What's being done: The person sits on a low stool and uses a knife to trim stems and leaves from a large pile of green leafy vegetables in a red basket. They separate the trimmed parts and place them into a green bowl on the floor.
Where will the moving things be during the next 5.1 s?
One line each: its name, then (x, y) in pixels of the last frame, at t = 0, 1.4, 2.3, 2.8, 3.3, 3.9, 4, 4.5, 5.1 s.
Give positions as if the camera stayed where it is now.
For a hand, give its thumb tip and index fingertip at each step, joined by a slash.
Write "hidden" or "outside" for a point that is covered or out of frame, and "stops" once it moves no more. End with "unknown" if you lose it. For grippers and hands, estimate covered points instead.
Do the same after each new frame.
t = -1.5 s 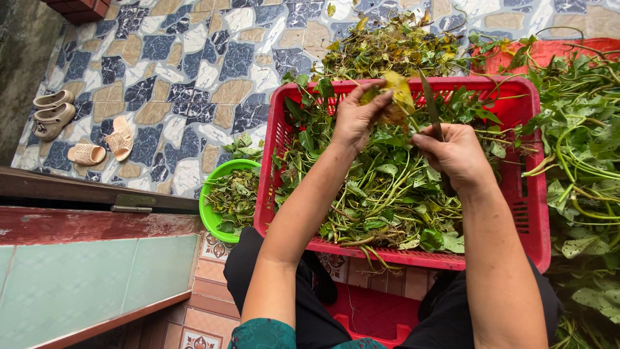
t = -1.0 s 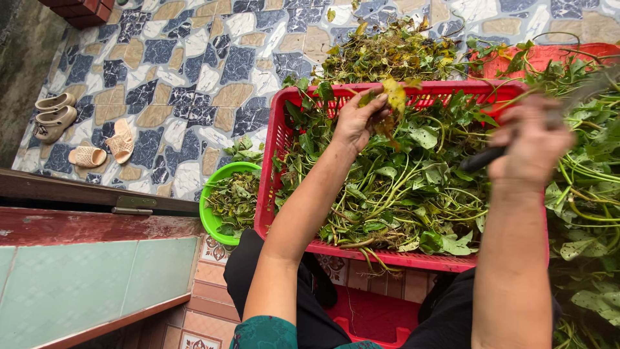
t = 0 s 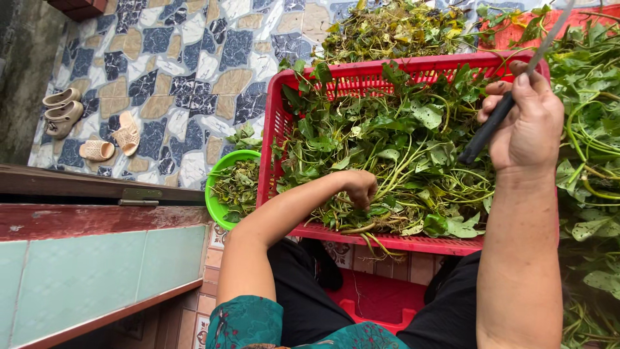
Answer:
black-handled knife: (513, 92) (465, 97) (594, 102) (467, 83) (463, 99) (462, 120) (463, 116) (429, 127) (463, 118)
leafy vine with thick brown-ended stem: hidden hidden (401, 151) (403, 115) (408, 132) (404, 137) (406, 138) (390, 125) (400, 125)
left hand: (368, 210)/(364, 204) (379, 57)/(379, 61) (385, 157)/(381, 154) (380, 133)/(382, 125) (380, 153)/(382, 144) (384, 155)/(382, 148) (385, 156)/(383, 150) (378, 143)/(377, 133) (317, 98)/(316, 107)
right hand: (523, 74)/(516, 68) (463, 88)/(456, 74) (619, 67)/(611, 64) (458, 104)/(464, 95) (453, 110)/(460, 108) (439, 121)/(443, 117) (441, 118)/(442, 115) (434, 145)/(440, 117) (447, 128)/(444, 125)

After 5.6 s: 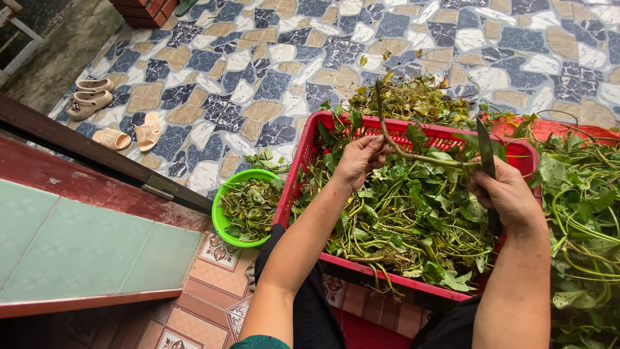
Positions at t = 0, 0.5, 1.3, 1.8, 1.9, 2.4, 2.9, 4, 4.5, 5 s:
black-handled knife: (488, 170) (490, 169) hidden hidden hidden (440, 166) hidden (554, 163) (519, 147) (495, 152)
leafy vine with thick brown-ended stem: (426, 159) (431, 160) (428, 158) (425, 132) (427, 146) (448, 165) (448, 171) hidden hidden hidden
long green leafy vine: hidden hidden hidden hidden hidden hidden hidden (402, 168) (441, 92) (451, 143)
left hand: (378, 138)/(385, 141) (383, 163)/(376, 126) (409, 167)/(413, 167) (392, 148)/(401, 151) (399, 156)/(407, 160) (417, 166)/(425, 167) (436, 179)/(438, 178) (389, 191)/(383, 187) (416, 123)/(412, 126) (423, 160)/(421, 165)
right hand: (474, 172)/(470, 166) (475, 173)/(473, 171) (459, 162)/(453, 147) (452, 174)/(462, 141) (456, 171)/(463, 135) (445, 175)/(452, 156) unknown

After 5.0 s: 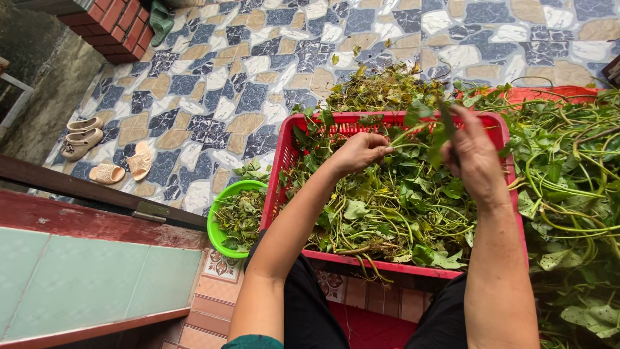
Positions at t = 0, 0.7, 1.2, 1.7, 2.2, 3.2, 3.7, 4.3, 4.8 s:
black-handled knife: (449, 134) (432, 144) (449, 144) (456, 142) (438, 150) (443, 151) (433, 157) (461, 124) hidden
long green leafy vine: (412, 131) (404, 146) (405, 128) (402, 135) (404, 143) (404, 148) (398, 137) (413, 167) (396, 142)
left hand: (391, 150)/(391, 155) (374, 163)/(369, 134) (385, 157)/(372, 139) (356, 144)/(356, 146) (381, 149)/(375, 136) (373, 158)/(375, 151) (368, 151)/(373, 147) (400, 169)/(400, 168) (375, 126)/(383, 124)
right hand: (454, 131)/(449, 112) (439, 134)/(433, 152) (467, 125)/(443, 147) (476, 124)/(451, 144) (450, 129)/(433, 148) (452, 128)/(437, 143) (429, 140)/(427, 122) (457, 125)/(473, 128) (417, 168)/(420, 162)

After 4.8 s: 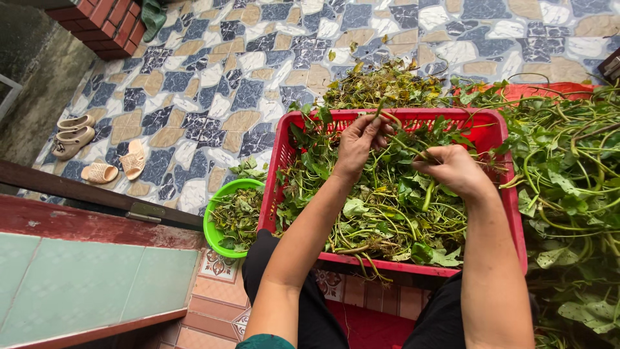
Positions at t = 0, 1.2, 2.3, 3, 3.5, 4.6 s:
black-handled knife: hidden (498, 122) (489, 125) (424, 136) (570, 109) hidden
curved green leafy vine: hidden (414, 137) (407, 113) (422, 134) (353, 103) (410, 132)
left hand: (378, 122)/(386, 120) (367, 152)/(367, 147) (353, 137)/(359, 132) (387, 161)/(391, 158) (362, 137)/(363, 134) (400, 157)/(399, 151)
right hand: (420, 165)/(423, 159) (513, 122)/(488, 104) (495, 124)/(473, 108) (426, 145)/(438, 130) (555, 128)/(561, 115) (497, 138)/(505, 113)

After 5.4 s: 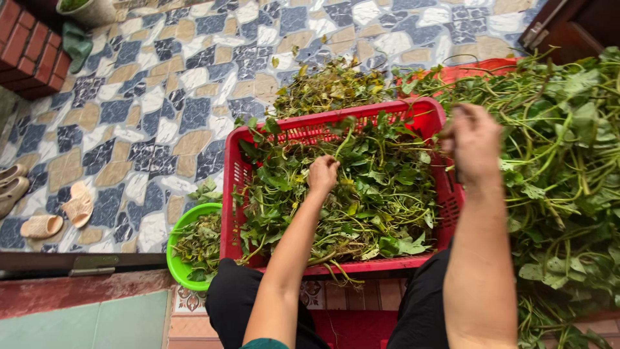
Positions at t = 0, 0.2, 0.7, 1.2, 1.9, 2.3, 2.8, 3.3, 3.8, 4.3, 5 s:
black-handled knife: (455, 145) (414, 120) (386, 158) (422, 108) (485, 124) (479, 125) (455, 109) (422, 114) (408, 107) (401, 105) (407, 102)
thin green leafy shoot: (344, 141) (355, 100) (357, 100) (389, 146) hidden hidden hidden hidden hidden hidden hidden
left hand: (339, 164)/(336, 163) (333, 139)/(331, 135) (327, 132)/(330, 129) (368, 152)/(371, 147) (352, 168)/(347, 160) (341, 165)/(342, 160) (360, 187)/(364, 184) (347, 160)/(347, 155) (348, 139)/(347, 137) (352, 174)/(346, 165) (366, 151)/(369, 145)
right hand: (456, 109)/(454, 101) (415, 114)/(406, 104) (380, 147)/(374, 113) (428, 123)/(437, 116) (458, 124)/(458, 120) (470, 113)/(483, 99) (435, 109)/(441, 101) (406, 114)/(409, 105) (396, 116)/(400, 108) (393, 118)/(399, 109) (398, 115)/(404, 107)

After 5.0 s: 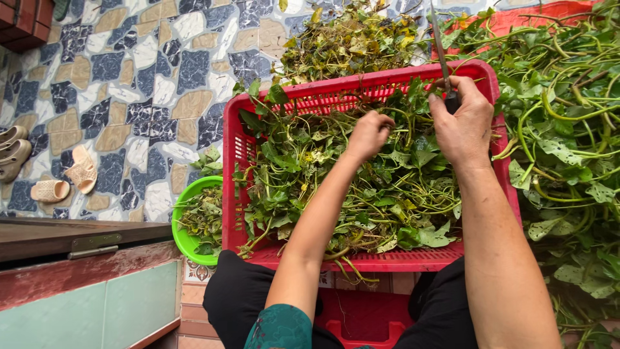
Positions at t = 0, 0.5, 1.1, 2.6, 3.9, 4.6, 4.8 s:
black-handled knife: (447, 78) (451, 78) (449, 75) (426, 93) (389, 115) (385, 107) (407, 116)
tangled bunch of green vines: hidden (369, 214) (369, 214) (369, 214) (363, 204) (361, 192) (361, 180)
left hand: (386, 129)/(390, 121) (386, 136)/(384, 131) (364, 112)/(366, 107) (372, 164)/(370, 161) (345, 225)/(343, 209) (347, 199)/(355, 175) (345, 184)/(361, 157)
right hand: (432, 95)/(442, 84) (437, 94)/(446, 83) (434, 93)/(444, 83) (412, 110)/(417, 98) (384, 134)/(386, 122) (383, 135)/(388, 119) (396, 125)/(399, 110)

